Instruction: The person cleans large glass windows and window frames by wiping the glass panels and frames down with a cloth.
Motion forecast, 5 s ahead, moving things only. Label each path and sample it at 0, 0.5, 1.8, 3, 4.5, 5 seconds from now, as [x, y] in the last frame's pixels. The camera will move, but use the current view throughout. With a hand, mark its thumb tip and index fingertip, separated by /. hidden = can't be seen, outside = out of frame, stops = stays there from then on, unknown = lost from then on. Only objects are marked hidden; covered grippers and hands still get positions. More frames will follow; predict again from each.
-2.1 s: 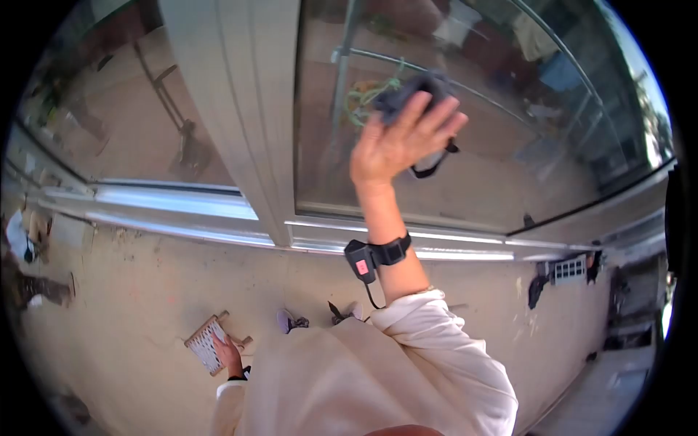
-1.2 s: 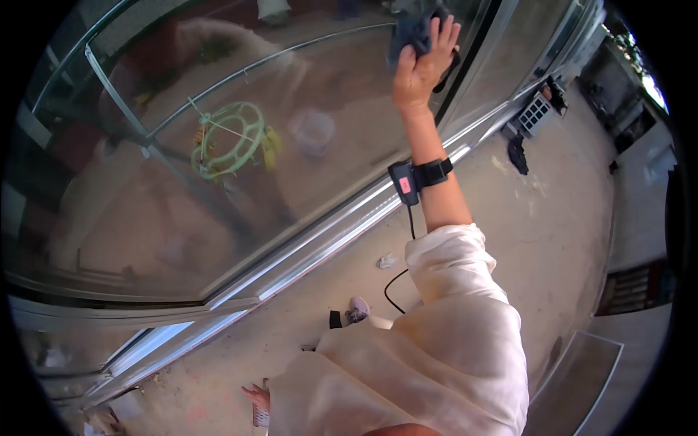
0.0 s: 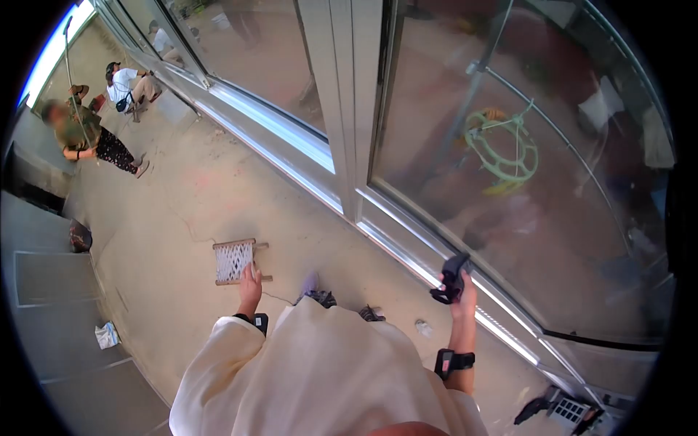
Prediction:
dark gray cleaning cloth: [452, 277] hidden [356, 157] [427, 238] [362, 223] [342, 213]
left hand: [259, 272]/[248, 262] [215, 263]/[208, 257] [205, 264]/[199, 255] [232, 269]/[226, 258] [328, 228]/[329, 205] [328, 190]/[339, 190]
right hand: [463, 270]/[452, 267] outside [354, 172]/[365, 154] [426, 247]/[428, 232] [371, 223]/[374, 216] [380, 211]/[360, 201]

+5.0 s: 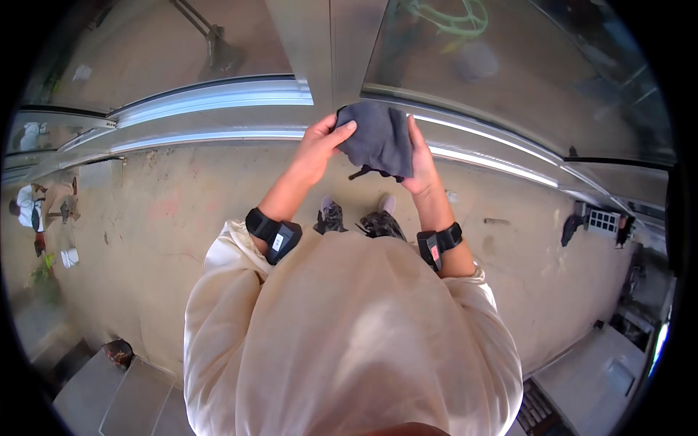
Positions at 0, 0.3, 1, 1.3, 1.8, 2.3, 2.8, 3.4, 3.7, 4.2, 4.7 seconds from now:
dark gray cleaning cloth: [375, 138] [392, 139] [639, 90] outside hidden hidden [531, 46] hidden hidden hidden hidden
left hand: [352, 123]/[356, 116] [398, 126]/[400, 117] [361, 129]/[342, 100] [284, 174]/[264, 162] [275, 154]/[259, 143] [289, 134]/[273, 121] [272, 138]/[260, 124] [340, 131]/[324, 117] [353, 136]/[338, 123] [384, 134]/[366, 120] [333, 146]/[313, 131]
right hand: [411, 116]/[380, 116] [429, 147]/[403, 145] [634, 114]/[636, 82] [456, 4]/outside unknown

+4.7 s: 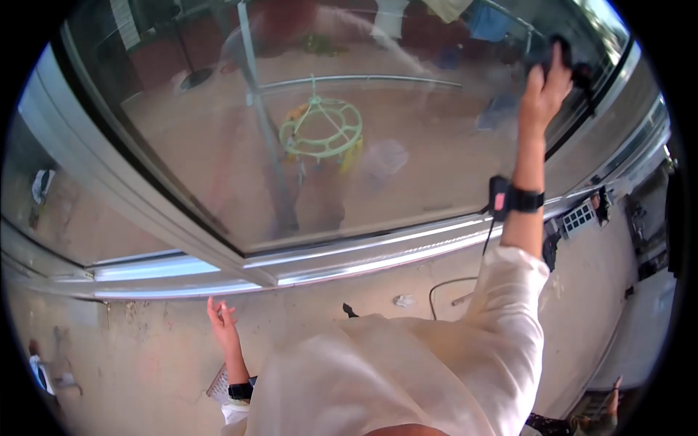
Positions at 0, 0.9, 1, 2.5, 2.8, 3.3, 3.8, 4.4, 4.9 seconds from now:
dark gray cleaning cloth: [561, 68] [508, 103] [542, 131] [451, 169] [502, 189] [387, 231] [243, 255] [462, 192] [509, 183]
left hand: [223, 306]/[210, 296] [209, 322]/[199, 312] [228, 310]/[217, 299] [231, 322]/[218, 314] [248, 323]/[234, 315] [221, 343]/[210, 336] [182, 358]/[172, 351] [258, 317]/[246, 307] [266, 322]/[250, 314]
right hand: [535, 66]/[551, 44] [472, 109]/[496, 96] [533, 127]/[549, 125] [424, 177]/[435, 163] [496, 189]/[505, 194] [385, 227]/[393, 227] [257, 244]/[250, 244] [469, 189]/[470, 181] [499, 179]/[513, 177]

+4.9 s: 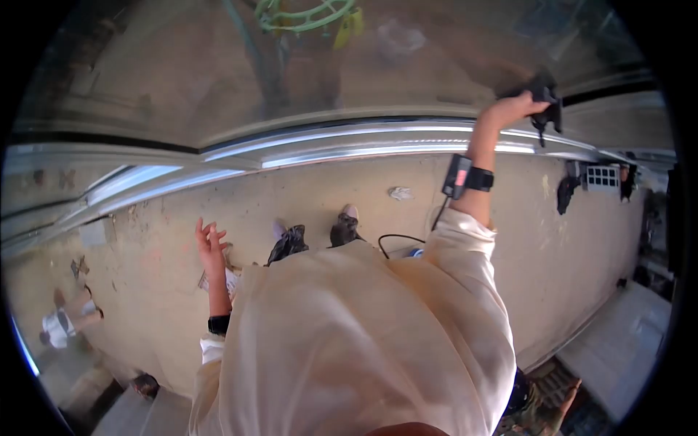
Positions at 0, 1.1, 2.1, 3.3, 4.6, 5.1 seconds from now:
dark gray cleaning cloth: [541, 104] [200, 149] [420, 117] [443, 126] [454, 96] [520, 115]
left hand: [213, 228]/[201, 219] [160, 250]/[153, 242] [188, 238]/[180, 229] [212, 203]/[206, 192] [213, 197]/[206, 184] [232, 193]/[227, 180]
right hand: [527, 92]/[548, 98] [222, 153]/[210, 150] [407, 118]/[431, 114] [458, 120]/[458, 118] [440, 96]/[471, 86] [503, 105]/[521, 107]

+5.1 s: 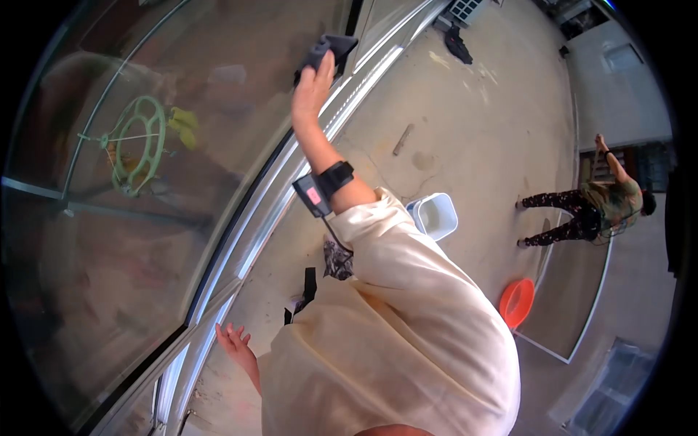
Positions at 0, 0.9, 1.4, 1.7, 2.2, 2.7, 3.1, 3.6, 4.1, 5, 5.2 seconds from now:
dark gray cleaning cloth: [329, 57] [187, 196] [256, 117] [319, 9] [179, 244] [163, 329] [207, 279] [276, 168] [339, 89] [210, 296] [202, 320]
left hand: [228, 330]/[218, 324] [211, 365]/[201, 359] [229, 334]/[216, 330] [236, 357]/[226, 355] [232, 384]/[224, 381] [241, 412]/[235, 410] [235, 398]/[226, 395] [224, 366]/[214, 361] [224, 364]/[214, 359] [210, 396]/[203, 388] [205, 401]/[196, 393]
right hand: [309, 68]/[324, 50] [164, 234]/[167, 191] [226, 146]/[248, 106] [302, 13]/outside [165, 257]/[178, 219] [173, 326]/[161, 336] [222, 269]/[211, 278] [295, 179]/[280, 177] [339, 82]/[337, 74] [208, 299]/[201, 283] [201, 321]/[193, 306]

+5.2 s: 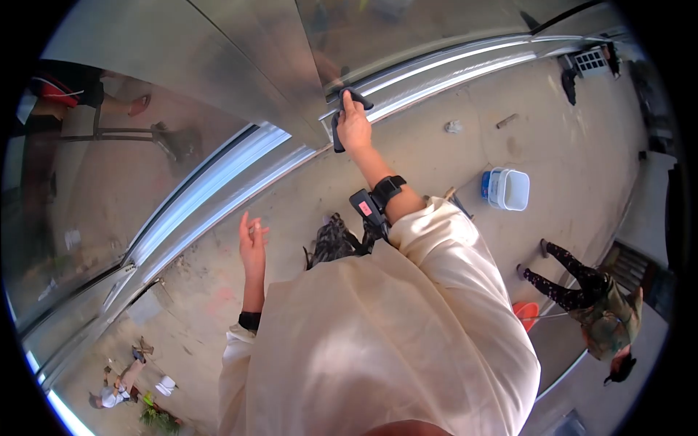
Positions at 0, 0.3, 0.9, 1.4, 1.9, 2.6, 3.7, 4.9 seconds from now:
dark gray cleaning cloth: [347, 112] [338, 156] [294, 188] [228, 151] [113, 196] [149, 120] [204, 159] [246, 151]
left hand: [256, 225]/[246, 212] [277, 200]/[266, 183] [278, 195]/[269, 185] [197, 270]/[176, 248] [142, 283]/[130, 271] [154, 274]/[141, 262] [160, 294]/[152, 281] [189, 265]/[184, 246]
right hand: [345, 112]/[351, 91] [340, 138]/[332, 133] [343, 156]/[305, 172] [228, 169]/[236, 130] [126, 203]/[101, 213] [166, 131]/[126, 129] [195, 158]/[219, 145] [242, 152]/[251, 136]

